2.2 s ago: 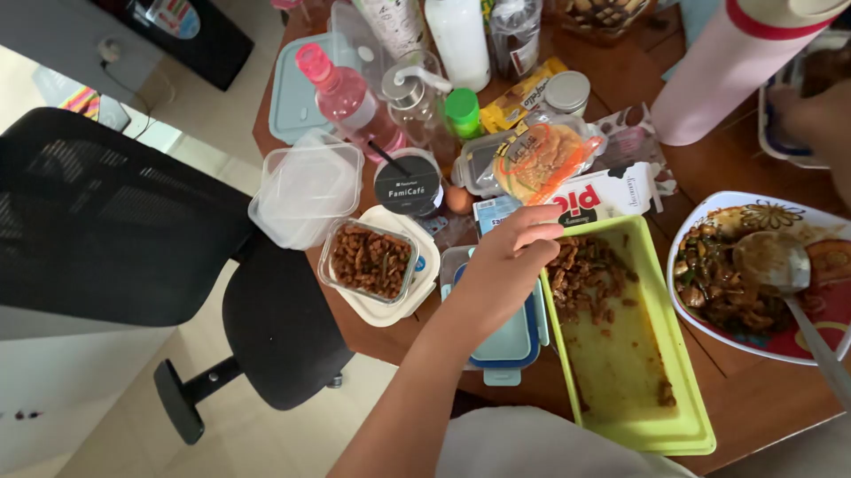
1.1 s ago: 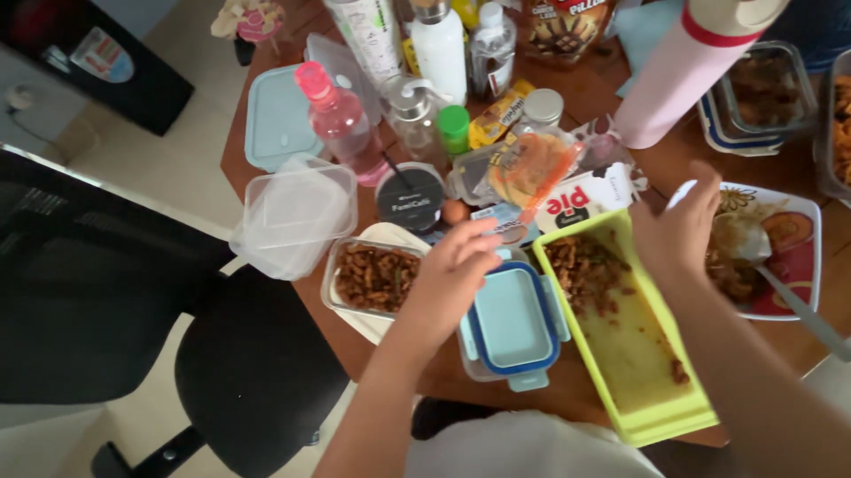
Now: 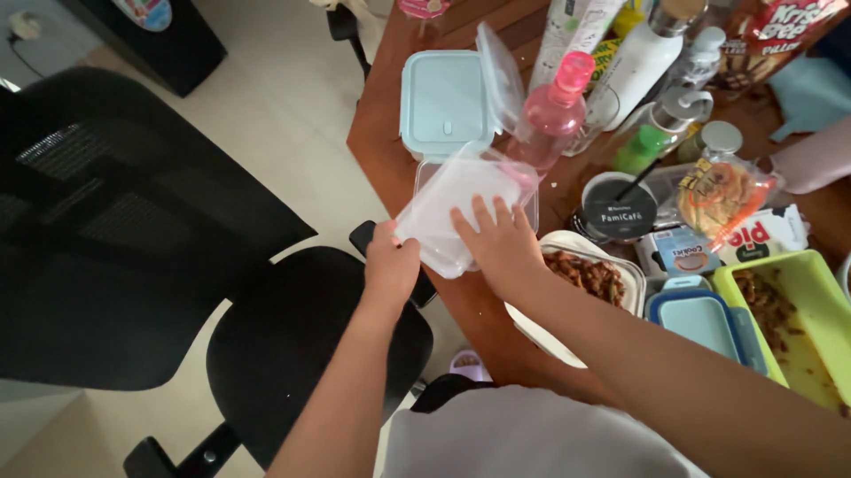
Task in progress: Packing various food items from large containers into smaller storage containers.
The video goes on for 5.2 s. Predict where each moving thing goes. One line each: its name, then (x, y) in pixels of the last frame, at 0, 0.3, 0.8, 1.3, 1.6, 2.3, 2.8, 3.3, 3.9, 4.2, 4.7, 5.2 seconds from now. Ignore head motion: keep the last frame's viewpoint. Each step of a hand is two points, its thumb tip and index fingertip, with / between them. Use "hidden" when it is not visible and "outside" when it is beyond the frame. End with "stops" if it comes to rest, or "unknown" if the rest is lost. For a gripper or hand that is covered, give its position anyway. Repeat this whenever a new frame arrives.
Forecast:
glass container of brown fried food: (589, 278) (575, 311) (579, 292) (747, 362) (726, 359) (717, 334) stops
clear rectangular plastic container: (455, 212) (466, 216) (460, 219) (466, 217) (463, 219) (465, 222) (467, 215) (463, 219) (462, 221) (445, 224) (418, 203) (410, 217)
clear rectangular plastic container: (452, 219) (463, 222) (457, 224) (463, 223) (460, 226) (462, 228) (462, 221) (460, 224) (461, 227) (459, 231) (446, 248) (446, 248)
clear plastic lid: (479, 195) (480, 207) (480, 207) (480, 207) (480, 207) (480, 207) (469, 200) (478, 201) (520, 188) (530, 197) (552, 215) (528, 252)
clear plastic lid: hidden hidden hidden hidden hidden hidden hidden (451, 181) (476, 195) (496, 215) (496, 257) (496, 257)
left hand: (410, 243)/(393, 222) (425, 260)/(407, 243) (456, 269)/(429, 246) (452, 277)/(415, 253) (461, 281)/(425, 255) (426, 246)/(390, 234) (419, 231)/(413, 227) (421, 239)/(416, 225) (449, 285)/(462, 282) (449, 273)/(452, 272) (407, 255)/(407, 249) (408, 287)/(406, 285)
right hand: (488, 256)/(456, 207) (513, 316)/(508, 205) (572, 344)/(568, 234) (691, 363)/(764, 284) (673, 357)/(757, 286) (616, 280)/(621, 239) (513, 234)/(486, 198) (535, 233)/(489, 196) (568, 244)/(524, 199) (570, 248)/(533, 212) (589, 286)/(559, 234) (586, 306)/(547, 261)

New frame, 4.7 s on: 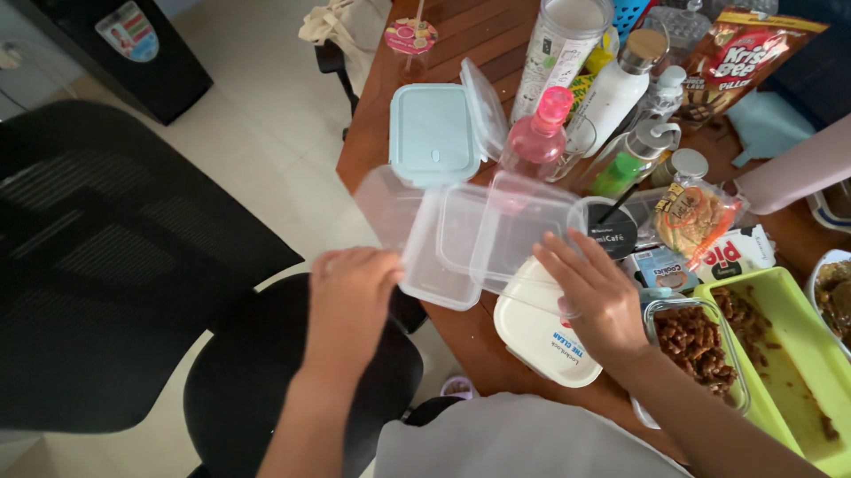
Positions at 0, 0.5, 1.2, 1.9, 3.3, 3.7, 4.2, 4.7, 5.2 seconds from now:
clear rectangular plastic container: (406, 223) (398, 237) (438, 237) (517, 207) (557, 232) (545, 246) (516, 226) (509, 228) (507, 220)
clear plastic lid: (532, 232) (510, 269) (569, 212) (573, 230) (561, 227) (548, 242) (519, 223) (511, 225) (509, 217)
left hand: (396, 273)/(396, 267) (398, 304)/(396, 302) (422, 311)/(432, 293) (479, 303)/(479, 307) (513, 273)/(504, 226) (504, 228)/(502, 205) (473, 216)/(481, 202) (464, 224)/(463, 203) (465, 229)/(385, 188)
right hand: (569, 298)/(540, 249) (567, 319)/(529, 277) (627, 255)/(639, 261) (626, 184)/(622, 159) (601, 212)/(601, 188) (589, 222)/(578, 191) (574, 236)/(536, 269) (615, 219)/(524, 253) (572, 264)/(550, 228)

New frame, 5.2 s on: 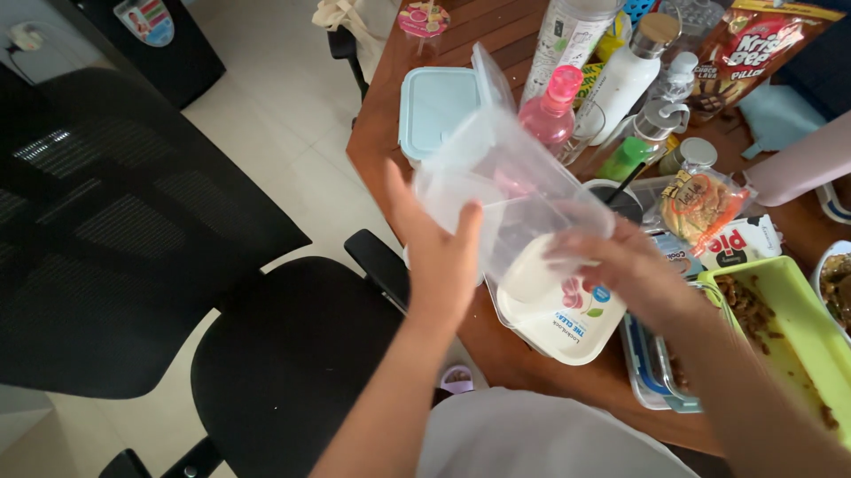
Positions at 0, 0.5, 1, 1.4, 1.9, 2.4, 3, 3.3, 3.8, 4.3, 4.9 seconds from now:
clear rectangular plastic container: (512, 199) (547, 280) (537, 262) (522, 181) (527, 215) (542, 216) (481, 192) (479, 201) (509, 196) (527, 238) (484, 234)
clear plastic lid: (515, 197) (549, 278) (539, 259) (519, 178) (528, 211) (542, 212) (494, 188) (491, 196) (523, 190) (521, 235) (488, 231)
left hand: (470, 204)/(394, 161) (514, 223)/(509, 257) (499, 217)/(487, 252) (452, 191)/(479, 204) (471, 163)/(475, 151) (468, 174)/(476, 163) (473, 179)/(483, 161) (479, 197)/(441, 192) (529, 200)/(477, 163) (501, 225)/(544, 204) (452, 141)/(514, 160)
right hand: (575, 246)/(556, 213) (578, 201)/(559, 197) (586, 171)/(565, 192) (591, 207)/(545, 217) (605, 204)/(573, 224) (616, 193)/(578, 205) (534, 216)/(522, 206) (522, 259)/(516, 244) (548, 238)/(545, 250) (567, 189)/(564, 168) (539, 202)/(559, 173)

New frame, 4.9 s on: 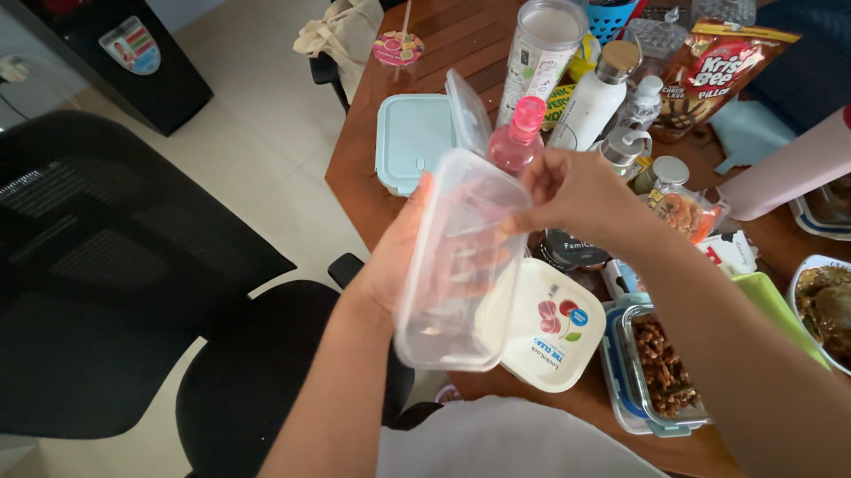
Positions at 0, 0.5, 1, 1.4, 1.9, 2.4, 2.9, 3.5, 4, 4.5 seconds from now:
clear rectangular plastic container: (459, 263) (459, 262) (465, 276) (470, 260) (467, 280) (412, 227) (376, 239) (485, 261) (716, 278) outside
clear plastic lid: (463, 260) (463, 262) (477, 279) (474, 258) (478, 282) (525, 248) (531, 279) (529, 322) (495, 302) (495, 302)
left hand: (421, 175)/(486, 189) (447, 175)/(494, 205) (490, 189)/(511, 232) (478, 164)/(517, 203) (500, 201)/(523, 242) (397, 168)/(406, 166) (322, 214)/(359, 201) (425, 244)/(443, 236) (663, 274)/(625, 235) (826, 308)/(769, 294)
right hand: (514, 228)/(532, 200) (506, 238)/(524, 203) (511, 233)/(518, 190) (509, 203)/(525, 164) (522, 234)/(538, 210) (568, 221)/(604, 202) (563, 321)/(546, 299) (576, 368)/(556, 334) outside/(806, 323) outside

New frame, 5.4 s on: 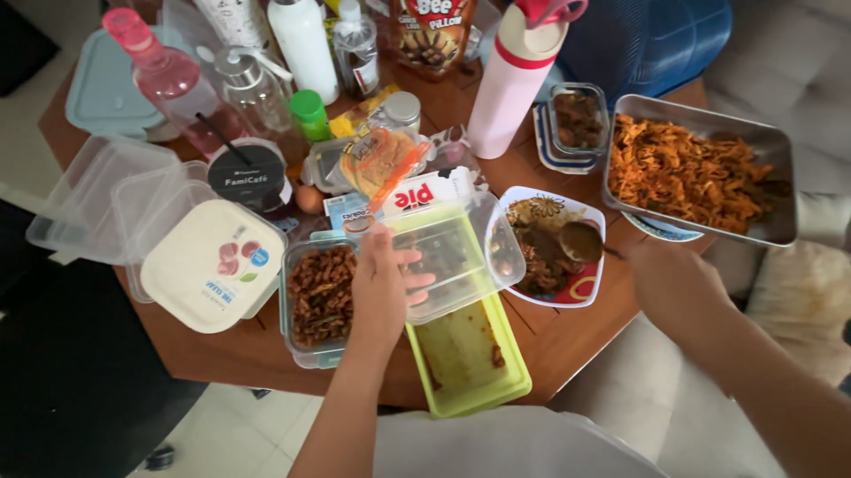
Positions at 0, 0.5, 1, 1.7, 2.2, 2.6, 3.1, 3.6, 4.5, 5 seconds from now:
clear rectangular plastic container: (445, 259) (437, 252) (432, 247) (425, 260) (448, 257) (456, 252) (500, 248) (522, 261) (524, 242) (518, 242)
metal serving spoon: (596, 247) (565, 282) (550, 286) (548, 287) (568, 275) (594, 262) (595, 247) (573, 260) (600, 232) (593, 236)
left hand: (380, 234)/(393, 234) (364, 229)/(382, 233) (352, 230)/(373, 232) (348, 250)/(366, 252) (399, 249)/(402, 251) (409, 244)/(411, 239) (444, 245)/(445, 240) (476, 271)/(472, 244) (469, 257)/(468, 231) (462, 257)/(461, 228)
right hand: (651, 266)/(629, 251) (597, 295)/(593, 295) (575, 311)/(565, 299) (582, 316)/(568, 305) (606, 310)/(591, 296) (639, 305)/(625, 289) (652, 297)/(631, 277) (610, 316)/(617, 306) (644, 301)/(639, 266) (639, 298)/(632, 267)

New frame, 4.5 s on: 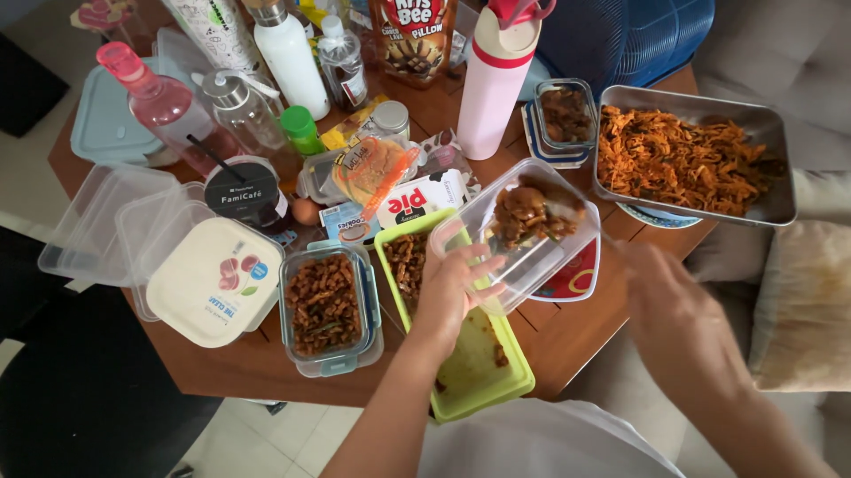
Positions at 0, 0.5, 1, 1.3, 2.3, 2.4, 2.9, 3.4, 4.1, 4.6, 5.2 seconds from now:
clear rectangular plastic container: (513, 236) (507, 237) (506, 238) (502, 244) (503, 240) (505, 242) (506, 240) (502, 240) (456, 243) (451, 244) (444, 240)
metal serving spoon: (582, 220) (575, 225) (569, 223) (569, 218) (554, 241) (554, 239) (554, 239) (582, 211) (582, 229) (579, 243) (556, 277)
left hand: (460, 254)/(459, 229) (453, 254)/(452, 226) (451, 258)/(453, 230) (450, 264)/(470, 254) (449, 261)/(450, 231) (452, 263)/(452, 231) (452, 263)/(460, 241) (449, 264)/(457, 243) (411, 273)/(406, 239) (408, 277)/(406, 248) (400, 271)/(395, 237)
right hand: (627, 284)/(619, 250) (621, 281)/(611, 252) (621, 279)/(613, 244) (614, 282)/(606, 249) (614, 299)/(599, 266) (610, 304)/(599, 270) (604, 299)/(597, 270) (625, 270)/(620, 244) (618, 263)/(616, 247) (615, 282)/(604, 260) (583, 307)/(573, 296)

